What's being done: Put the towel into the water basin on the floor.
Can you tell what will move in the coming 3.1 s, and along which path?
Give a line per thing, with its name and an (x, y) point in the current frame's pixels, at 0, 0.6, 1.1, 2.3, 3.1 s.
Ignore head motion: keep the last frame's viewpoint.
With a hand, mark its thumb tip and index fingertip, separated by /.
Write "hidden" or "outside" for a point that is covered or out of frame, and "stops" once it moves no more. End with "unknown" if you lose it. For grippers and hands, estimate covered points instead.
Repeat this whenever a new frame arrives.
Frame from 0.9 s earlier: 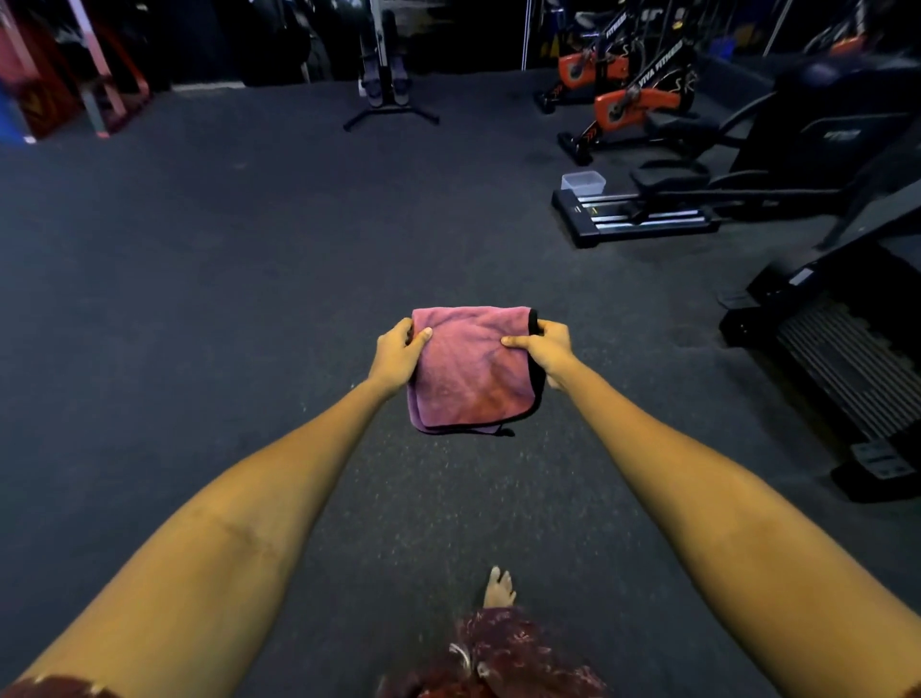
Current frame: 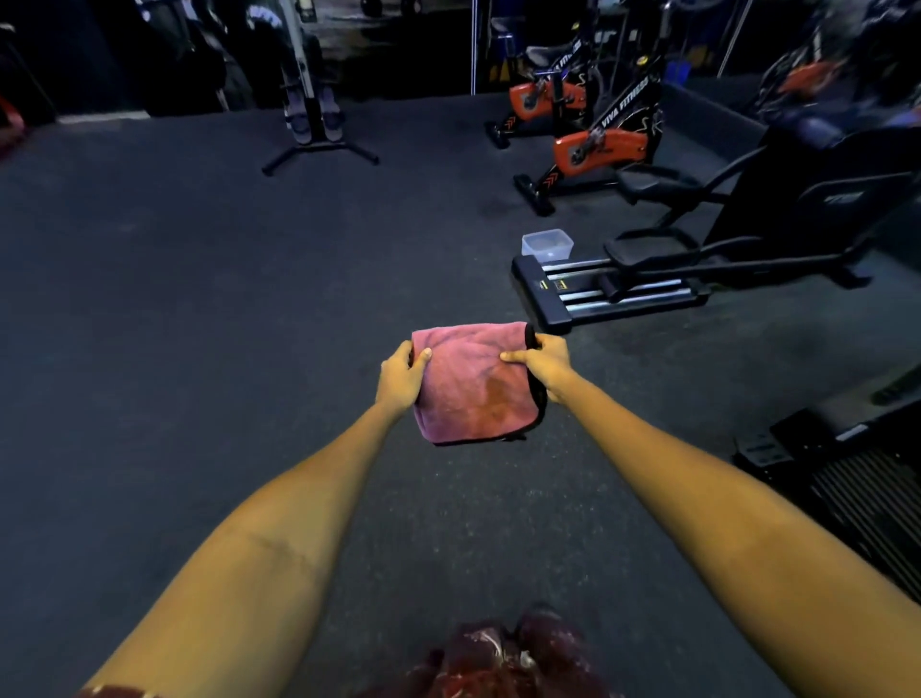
folded pink towel: (476, 383) (485, 218) (480, 166) (547, 145) (546, 224)
left hand: (427, 346)/(422, 359) (453, 197)/(452, 204) (457, 153)/(457, 157) (532, 142)/(531, 147) (534, 224)/(532, 229)
right hand: (496, 354)/(508, 345) (497, 200)/(503, 197) (491, 157)/(498, 157) (556, 139)/(561, 140) (555, 218)/(559, 216)

